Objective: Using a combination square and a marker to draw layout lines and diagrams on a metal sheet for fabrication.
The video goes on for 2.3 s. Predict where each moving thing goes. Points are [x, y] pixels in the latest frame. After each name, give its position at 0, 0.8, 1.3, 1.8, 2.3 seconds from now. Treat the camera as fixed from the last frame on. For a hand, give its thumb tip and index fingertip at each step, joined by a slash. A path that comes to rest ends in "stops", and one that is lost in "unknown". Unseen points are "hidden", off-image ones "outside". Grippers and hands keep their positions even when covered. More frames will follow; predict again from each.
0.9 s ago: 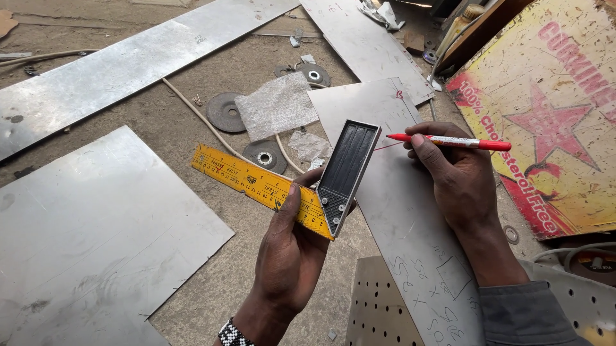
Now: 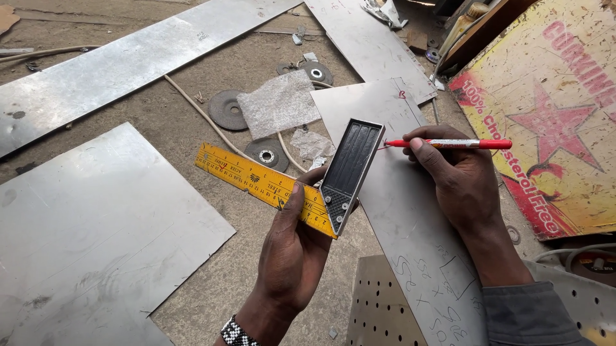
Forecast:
red marker pen: [449, 144] [451, 143] [456, 141] [461, 139] [463, 138]
right hand: [413, 139]/[406, 145] [416, 137]/[410, 134] [423, 133]/[417, 131] [429, 133]/[420, 130] [431, 132]/[423, 131]

